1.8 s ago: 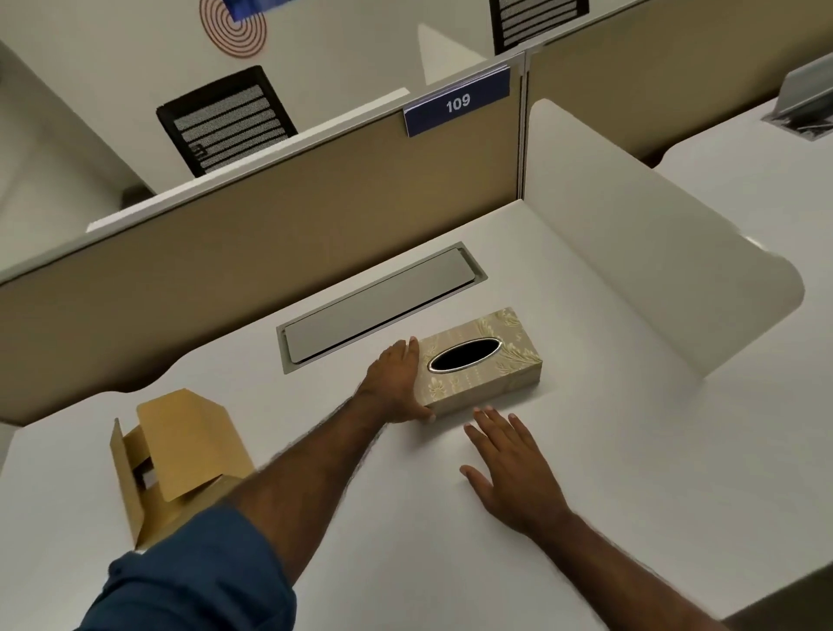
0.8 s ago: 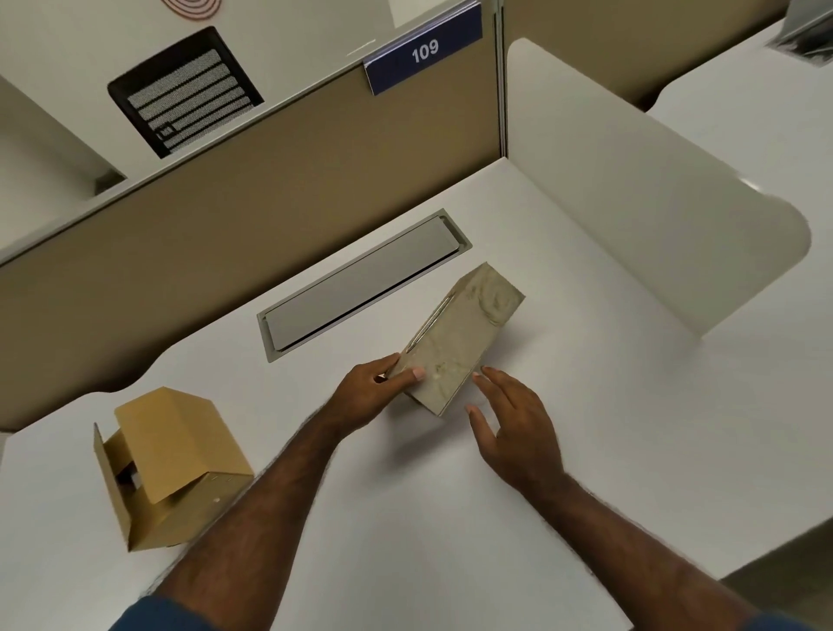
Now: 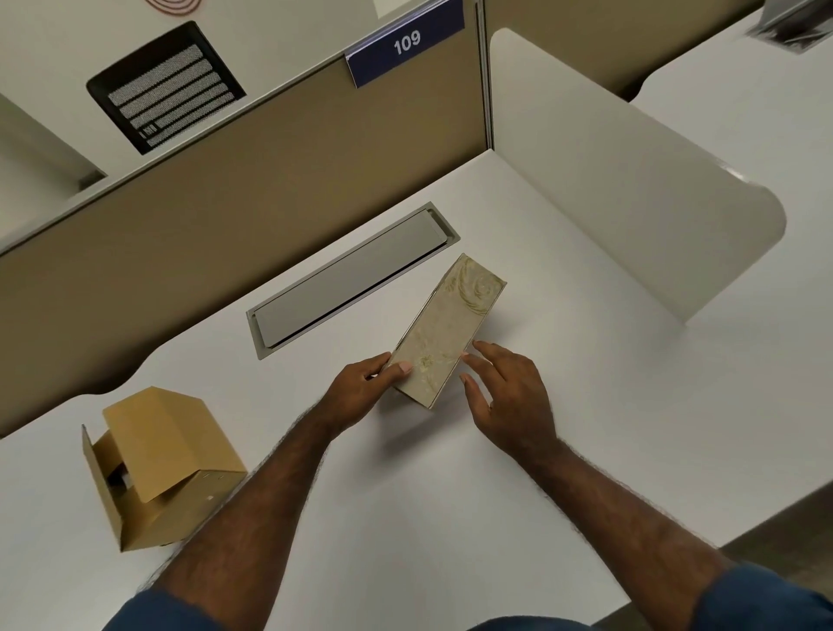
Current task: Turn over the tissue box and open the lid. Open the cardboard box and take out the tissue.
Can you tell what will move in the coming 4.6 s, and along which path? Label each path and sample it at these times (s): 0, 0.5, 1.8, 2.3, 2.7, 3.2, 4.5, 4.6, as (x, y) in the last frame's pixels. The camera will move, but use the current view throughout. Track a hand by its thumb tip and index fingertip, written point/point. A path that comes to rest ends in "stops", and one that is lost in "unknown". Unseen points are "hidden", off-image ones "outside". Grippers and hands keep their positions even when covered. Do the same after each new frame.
beige patterned tissue box: (449, 332) (447, 329) (438, 322) stops
left hand: (404, 362)/(412, 363) (403, 359)/(414, 363) (368, 333)/(378, 332) (355, 349)/(365, 348) (336, 406)/(338, 397) (183, 467)/(182, 446) (63, 539)/(45, 514) (69, 543)/(54, 514)
right hand: (467, 376)/(472, 354) (454, 373)/(466, 345) (469, 428)/(478, 394) (462, 429)/(469, 403) (456, 445)/(461, 423) (343, 498)/(349, 473) (132, 508)/(135, 469) (144, 502)/(141, 468)

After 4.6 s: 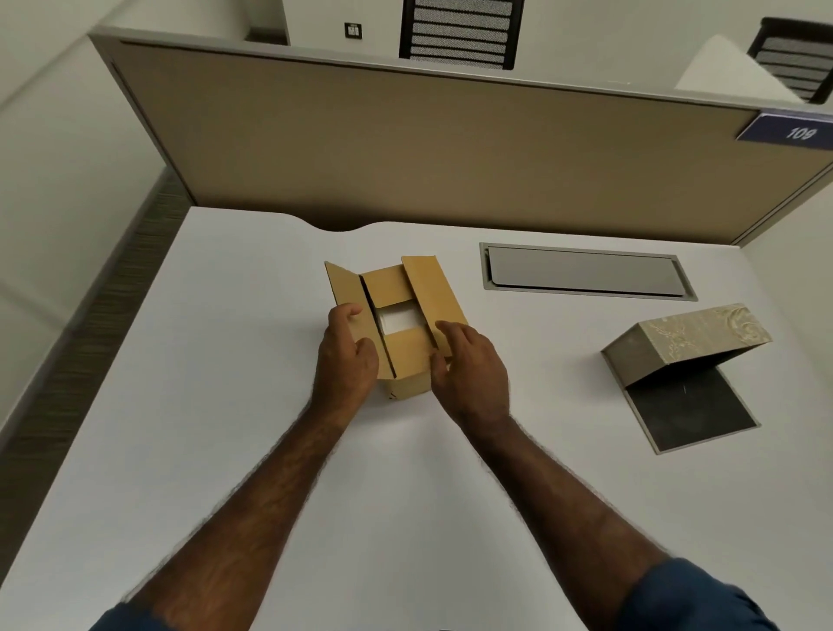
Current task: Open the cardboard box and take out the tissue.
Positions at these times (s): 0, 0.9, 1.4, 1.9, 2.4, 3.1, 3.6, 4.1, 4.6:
brown cardboard box: (401, 329) (455, 381) (449, 377) (451, 376) (460, 382) (460, 386) stops
stack of white tissues: (400, 319) (400, 319) (400, 319) (400, 319) (400, 319) (400, 319) (400, 319) (449, 390) (448, 390)
left hand: (358, 343)/(356, 310) (373, 413)/(387, 376) (410, 365)/(388, 314) (432, 337)/(421, 322) (414, 311)/(406, 282) (407, 338)/(397, 322) (417, 361)/(416, 333) (416, 363)/(415, 341) (415, 363)/(414, 344)
right hand: (436, 349)/(442, 320) (543, 409)/(562, 375) (495, 394)/(474, 359) (460, 398)/(458, 386) (476, 451)/(488, 461) (474, 460)/(476, 462) (443, 355)/(459, 365) (429, 373)/(452, 384) (429, 380)/(443, 383)

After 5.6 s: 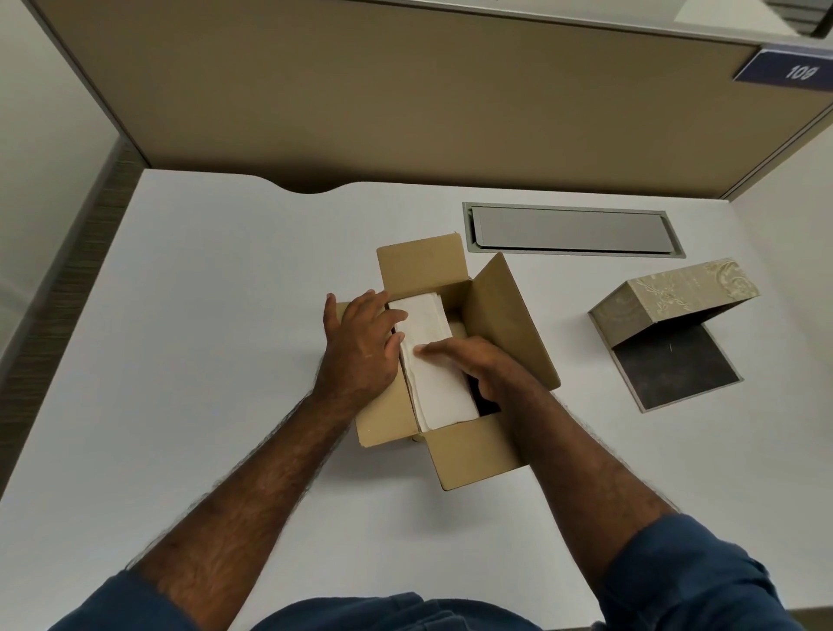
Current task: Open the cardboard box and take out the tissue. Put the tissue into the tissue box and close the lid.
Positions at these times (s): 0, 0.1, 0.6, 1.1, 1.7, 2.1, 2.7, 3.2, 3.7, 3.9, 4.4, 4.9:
stack of white tissues: (435, 362) (434, 362) (436, 363) (434, 362) (457, 364) (519, 358) outside outside outside outside outside outside
left hand: (398, 334)/(400, 314) (398, 332)/(401, 314) (400, 334)/(401, 315) (398, 338)/(396, 316) (394, 334)/(394, 311) (405, 308)/(406, 307) (609, 332)/(555, 298) (739, 345)/(679, 307) (778, 360)/(728, 337) (757, 365)/(714, 366) (738, 382)/(706, 386) (719, 370)/(696, 381)
right hand: (415, 351)/(434, 354) (414, 353)/(432, 354) (415, 353)/(429, 360) (415, 338)/(440, 349) (434, 339)/(440, 348) (479, 316)/(464, 325) (600, 321)/(568, 328) (744, 338)/(689, 332) (756, 364)/(730, 364) (761, 368)/(737, 372) (772, 358)/(751, 371) (739, 352)/(739, 375)

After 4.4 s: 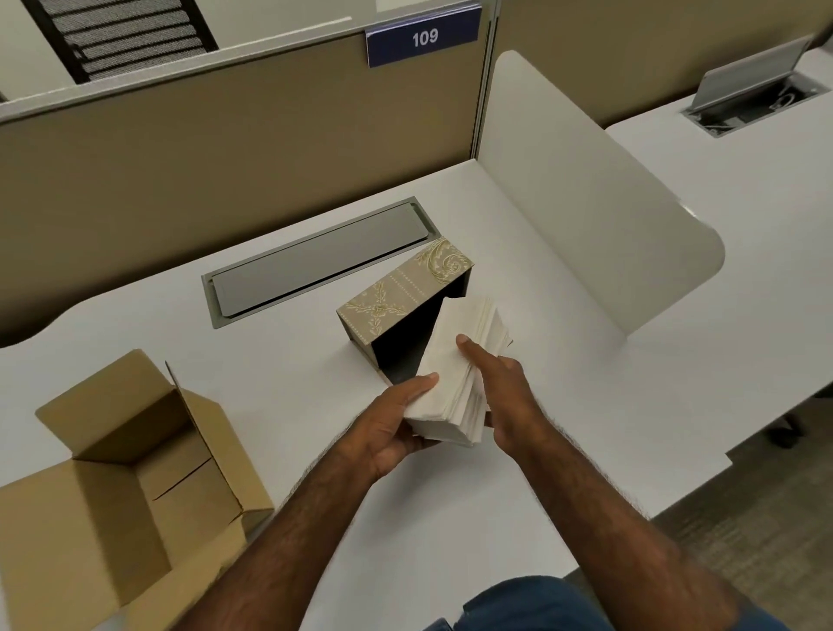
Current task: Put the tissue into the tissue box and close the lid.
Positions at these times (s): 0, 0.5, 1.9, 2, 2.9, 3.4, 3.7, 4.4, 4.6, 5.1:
stack of white tissues: (457, 368) (458, 356) (452, 347) (452, 350) (439, 339) (437, 336) (440, 335) (441, 336) (439, 335) (432, 329)
left hand: (440, 380)/(436, 384) (439, 365)/(443, 375) (421, 363)/(414, 360) (422, 366)/(418, 364) (399, 347)/(411, 369) (380, 356)/(395, 370) (374, 365)/(385, 377) (351, 359)/(361, 357) (349, 310)/(339, 306) (386, 306)/(362, 288)
right hand: (463, 340)/(475, 349) (455, 337)/(482, 348) (454, 343)/(457, 340) (453, 341)/(456, 340) (441, 330)/(467, 338) (436, 340)/(465, 342) (439, 337)/(466, 341) (447, 329)/(467, 333) (446, 328)/(465, 331) (431, 337)/(448, 324)

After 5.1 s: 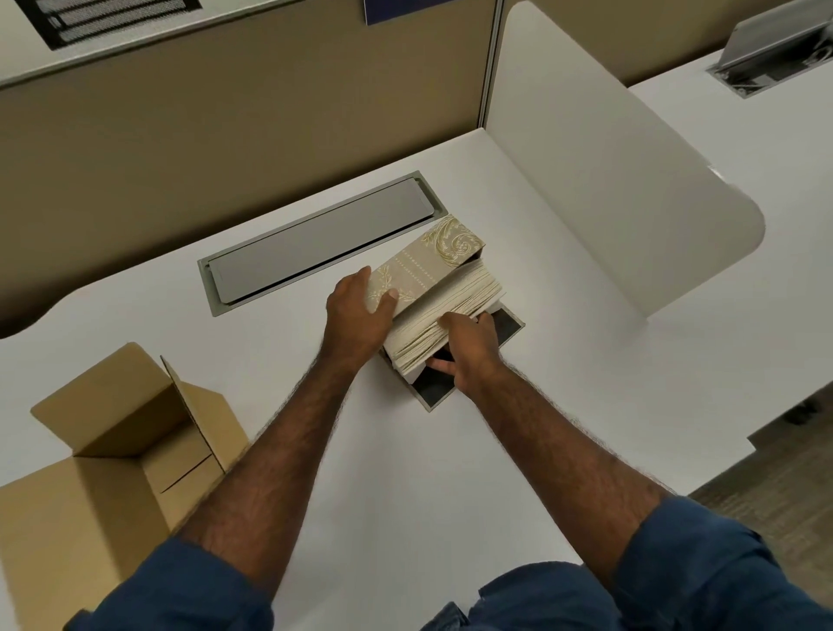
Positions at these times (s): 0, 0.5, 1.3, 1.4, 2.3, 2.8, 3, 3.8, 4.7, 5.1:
beige patterned tissue box: (416, 281) (417, 279) (418, 279) (418, 279) (418, 277) (418, 277) (417, 280) (420, 279) (446, 319) (450, 320)
stack of white tissues: (441, 315) (431, 313) (432, 308) (431, 307) (429, 296) (427, 299) (427, 302) (430, 301) (435, 292) (443, 301)
left hand: (392, 291)/(366, 273) (392, 290)/(369, 272) (393, 289)/(374, 276) (394, 290)/(373, 275) (396, 290)/(371, 272) (403, 297)/(362, 264) (427, 342)/(358, 272) (400, 342)/(365, 279) (404, 378)/(424, 336) (413, 384)/(433, 348)
right hand: (440, 323)/(458, 308) (421, 313)/(450, 291) (400, 345)/(402, 338) (394, 335)/(394, 332) (422, 297)/(448, 271) (428, 313)/(446, 271) (447, 309)/(446, 280) (472, 291)/(465, 281) (560, 268)/(481, 281) (528, 269)/(486, 293)

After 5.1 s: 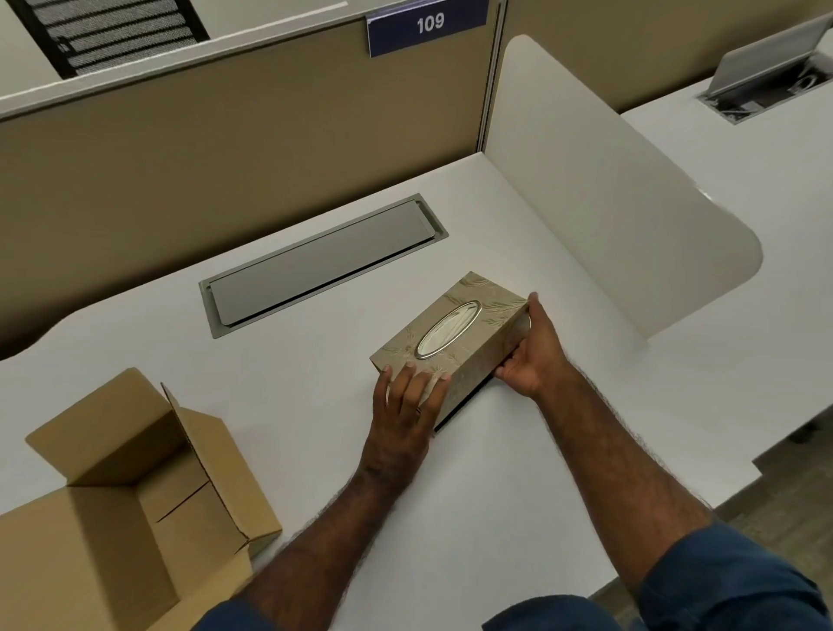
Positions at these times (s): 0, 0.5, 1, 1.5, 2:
left hand: (415, 409)/(436, 373) (418, 421)/(448, 385) (434, 419)/(441, 384) (441, 422)/(394, 344) (404, 407)/(365, 336)
right hand: (529, 293)/(487, 315) (536, 306)/(515, 331) (540, 324)/(536, 318) (454, 372)/(455, 335) (445, 372)/(456, 333)

